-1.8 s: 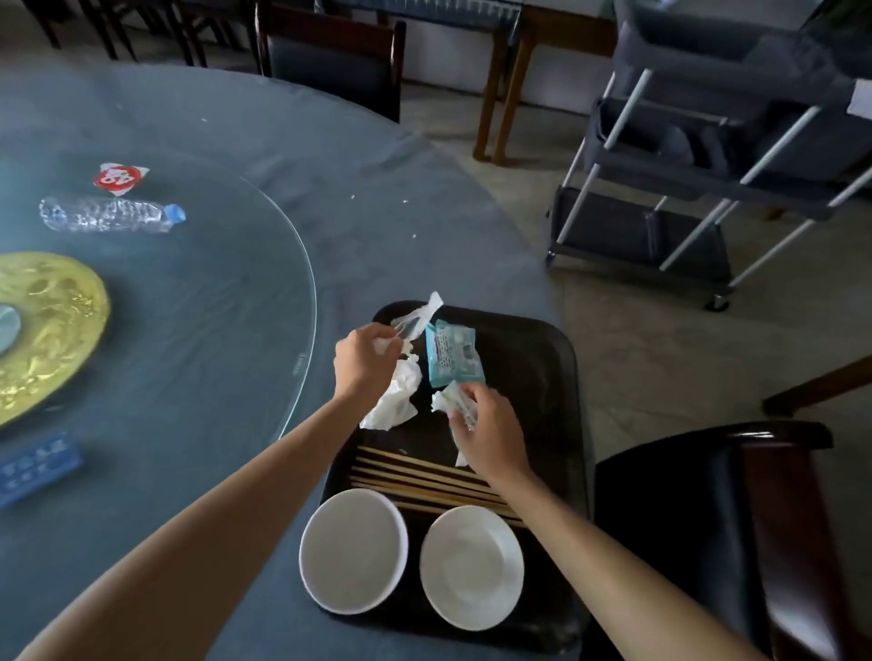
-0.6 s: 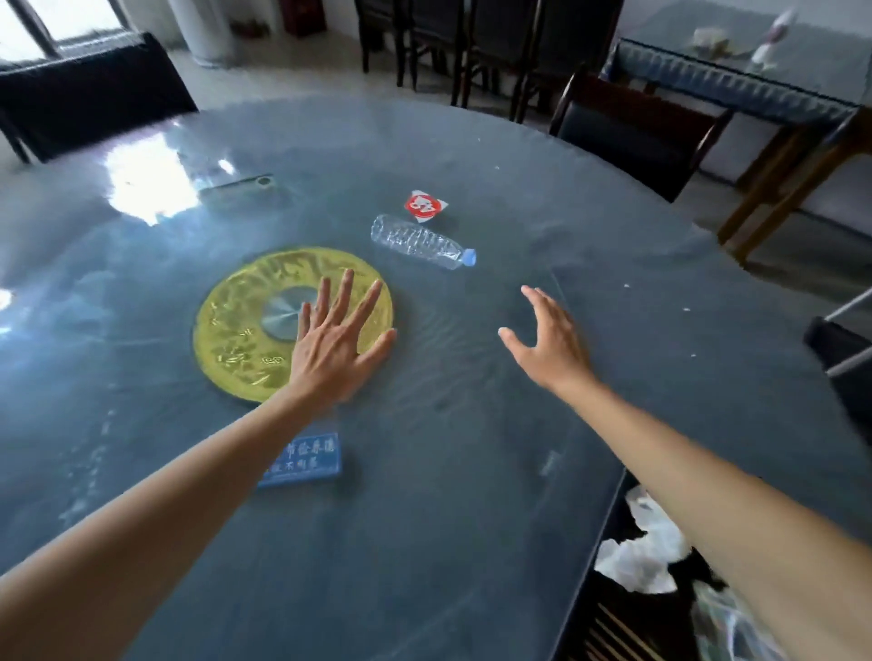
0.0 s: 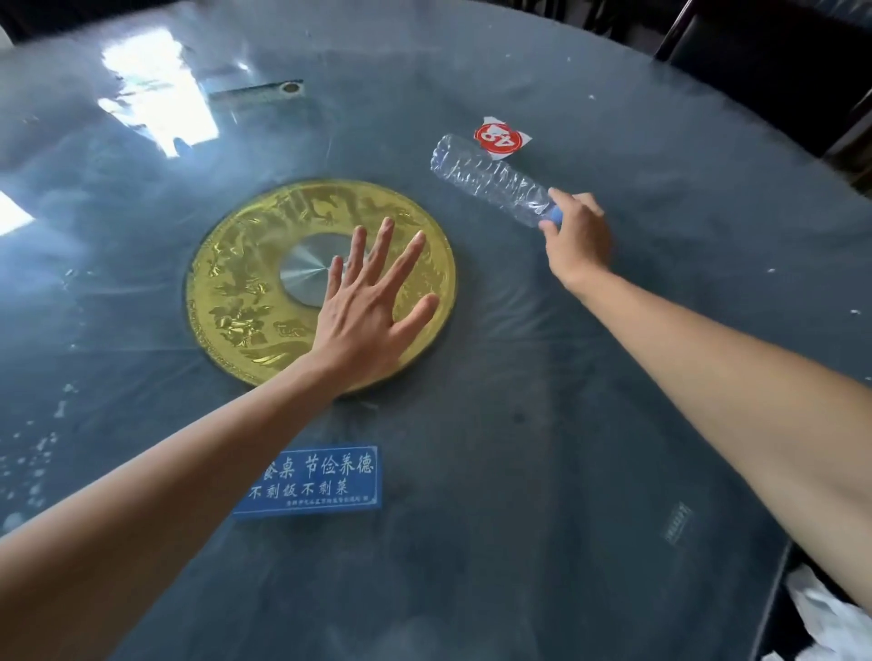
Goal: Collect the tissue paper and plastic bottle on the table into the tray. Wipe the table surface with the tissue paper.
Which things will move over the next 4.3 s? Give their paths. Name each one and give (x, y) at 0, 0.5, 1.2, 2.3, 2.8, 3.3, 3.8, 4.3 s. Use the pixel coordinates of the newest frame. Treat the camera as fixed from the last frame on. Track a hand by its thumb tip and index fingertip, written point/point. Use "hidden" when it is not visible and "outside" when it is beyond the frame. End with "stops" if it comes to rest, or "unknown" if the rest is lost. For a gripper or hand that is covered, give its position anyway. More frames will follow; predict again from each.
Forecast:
clear plastic bottle with blue cap: (496, 183) (637, 307) outside outside outside stops
left hand: (432, 295)/(419, 231) (597, 410)/(570, 290) outside outside outside unknown
right hand: (549, 223)/(554, 191) (710, 422)/(736, 374) outside outside outside unknown

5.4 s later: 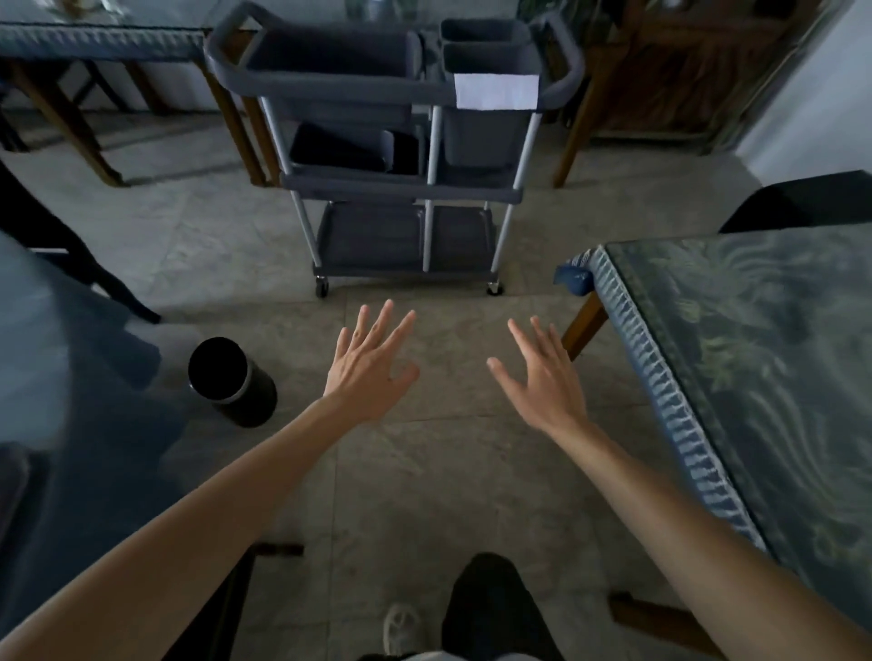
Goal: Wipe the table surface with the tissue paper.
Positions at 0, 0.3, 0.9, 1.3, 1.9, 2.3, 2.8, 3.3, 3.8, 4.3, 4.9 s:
white folded wiping cloth: (496, 91) (496, 91) (496, 91) (495, 103) (471, 61) (416, 53) (338, 235) outside outside outside outside
left hand: (416, 359)/(410, 305) (451, 220)/(442, 180) (473, 106)/(475, 69) (457, 106)/(478, 78) (453, 45)/(464, 28) (393, 27)/(397, 14) (313, 238)/(323, 213) outside unknown
right hand: (493, 355)/(515, 314) (516, 211)/(530, 189) (507, 105)/(517, 74) (517, 103)/(502, 67) (504, 39)/(482, 30) (424, 15)/(412, 23) (321, 185)/(311, 188) (29, 641)/outside outside outside outside

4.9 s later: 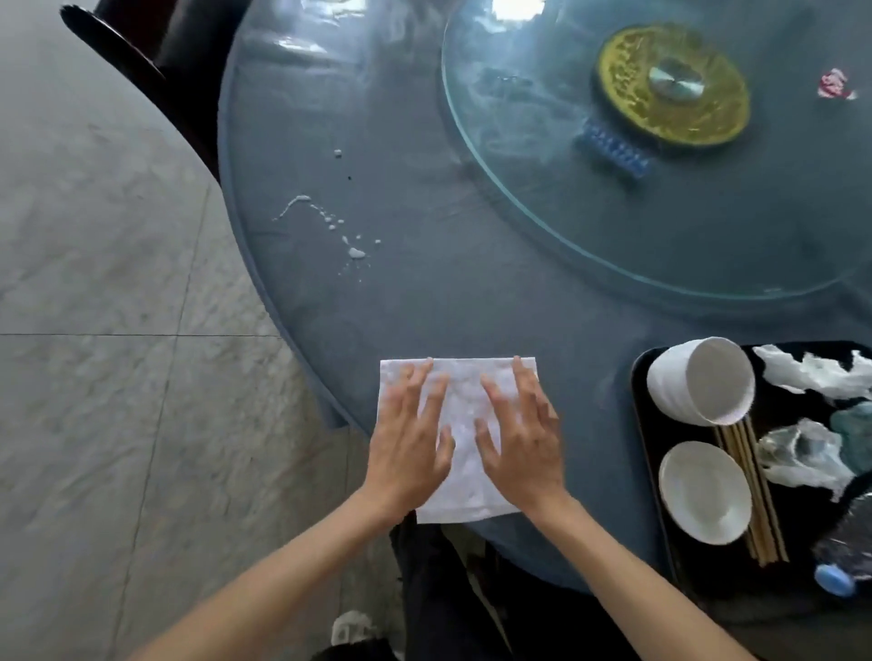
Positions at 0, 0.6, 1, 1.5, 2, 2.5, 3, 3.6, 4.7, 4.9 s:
white folded wiping cloth: (461, 436) (457, 426) (454, 406) (447, 380) (449, 377) (447, 386) (418, 358) (350, 265) (300, 127) (301, 109)
left hand: (443, 430)/(434, 374) (451, 410)/(438, 370) (441, 386)/(430, 348) (417, 344)/(403, 315) (405, 347)/(409, 329) (414, 365)/(398, 325) (410, 336)/(368, 305) (342, 253)/(297, 219) (309, 120)/(281, 92) (312, 100)/(284, 73)
right hand: (485, 421)/(492, 381) (469, 411)/(484, 368) (464, 391)/(476, 348) (478, 335)/(483, 308) (494, 336)/(487, 317) (485, 356)/(486, 325) (433, 329)/(454, 289) (359, 252)/(389, 215) (322, 122)/(356, 96) (325, 104)/(359, 83)

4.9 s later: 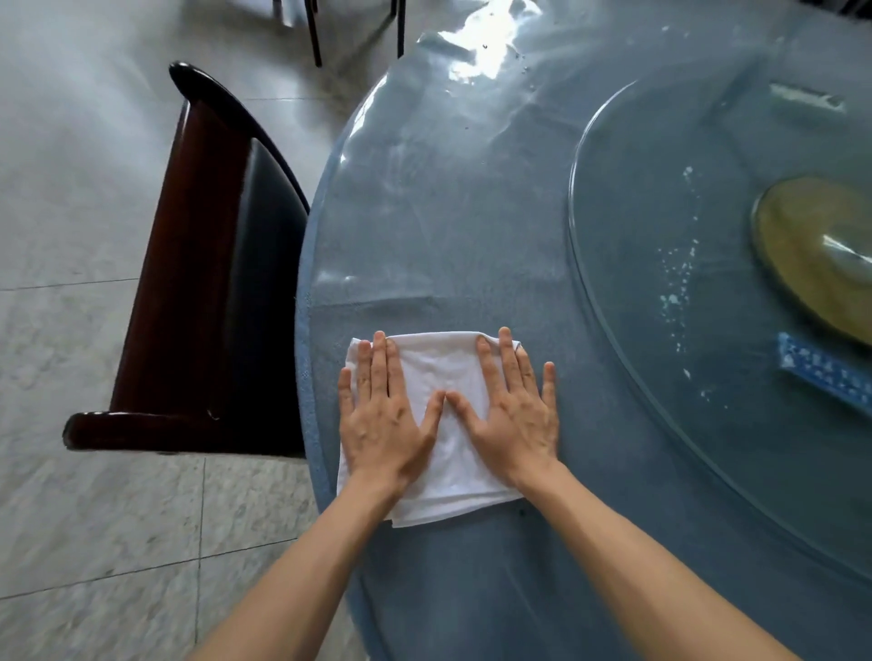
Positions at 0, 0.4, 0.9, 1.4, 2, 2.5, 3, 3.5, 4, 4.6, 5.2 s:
white folded wiping cloth: (436, 425) (409, 321) (403, 302) (405, 302) (404, 300) (395, 244) (407, 187) (443, 132) (475, 90) (516, 53) (561, 40)
left hand: (438, 390)/(382, 343) (406, 286)/(367, 241) (401, 267)/(379, 242) (395, 264)/(373, 242) (409, 273)/(375, 239) (403, 218)/(371, 181) (423, 160)/(405, 125) (457, 105)/(448, 77) (490, 62)/(486, 38) (535, 28)/(537, 9) (583, 17)/outside
right hand: (454, 392)/(488, 339) (429, 293)/(464, 256) (429, 272)/(461, 239) (431, 272)/(462, 240) (434, 272)/(461, 239) (416, 219)/(456, 193) (434, 168)/(478, 155) (470, 116)/(513, 112) (502, 74)/(542, 78) (544, 43)/(582, 52) (591, 41)/(628, 49)

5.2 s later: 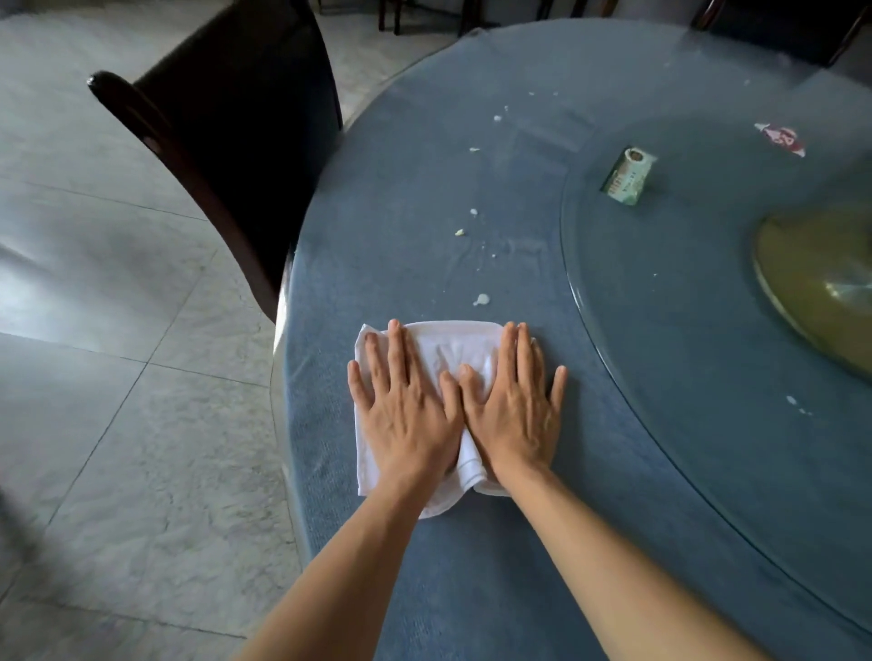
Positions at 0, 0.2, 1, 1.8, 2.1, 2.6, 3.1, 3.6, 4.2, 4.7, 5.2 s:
white folded wiping cloth: (443, 413) (442, 389) (433, 288) (444, 198) (447, 193) (456, 164) (468, 129) (489, 116) (498, 108) (522, 92) (550, 79)
left hand: (442, 370)/(389, 329) (443, 347)/(394, 306) (442, 250)/(402, 210) (454, 165)/(431, 135) (459, 160)/(437, 132) (471, 134)/(451, 106) (482, 97)/(469, 73) (504, 90)/(502, 71) (518, 84)/(520, 64) (542, 69)/(548, 51) (572, 61)/(584, 47)
right hand: (472, 369)/(520, 331) (470, 348)/(503, 308) (464, 263)/(500, 237) (477, 182)/(513, 168) (479, 174)/(516, 164) (484, 146)/(523, 141) (494, 111)/(533, 113) (515, 93)/(556, 106) (532, 95)/(563, 98) (549, 72)/(589, 95) (579, 64)/(613, 87)

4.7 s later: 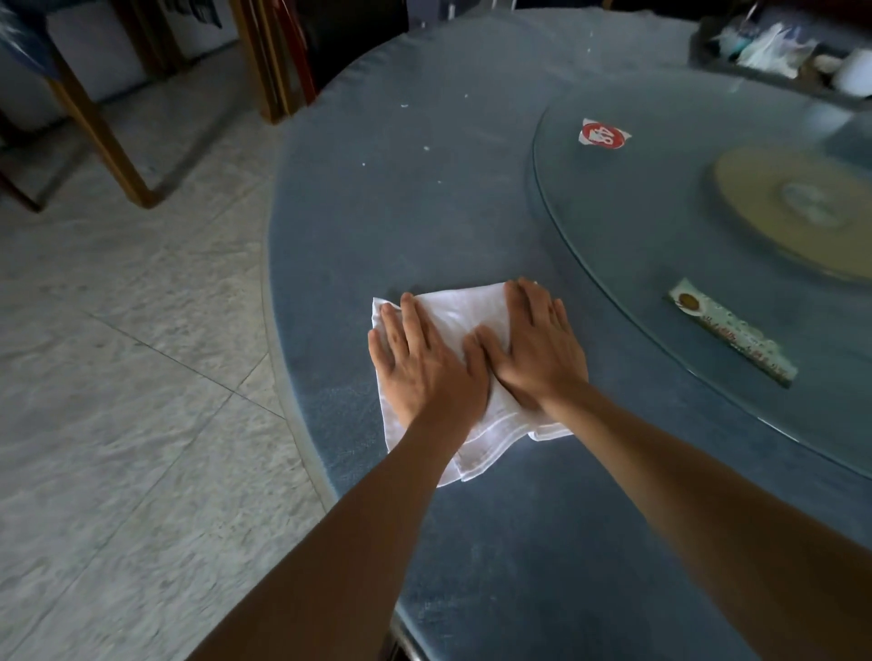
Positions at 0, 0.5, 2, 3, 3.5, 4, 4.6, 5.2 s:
white folded wiping cloth: (469, 377) (431, 313) (408, 134) (450, 81) (477, 63) (499, 56) (504, 50) (504, 33)
left hand: (467, 335)/(405, 299) (433, 272)/(390, 234) (417, 103)/(396, 83) (463, 56)/(456, 43) (490, 38)/(487, 28) (516, 34)/(520, 27) (521, 33)/(540, 21) (500, 32)/(520, 30)
right hand: (482, 330)/(515, 286) (454, 268)/(498, 246) (432, 105)/(469, 93) (477, 61)/(512, 55) (503, 46)/(536, 44) (527, 42)/(559, 43) (533, 35)/(565, 43) (506, 28)/(531, 29)

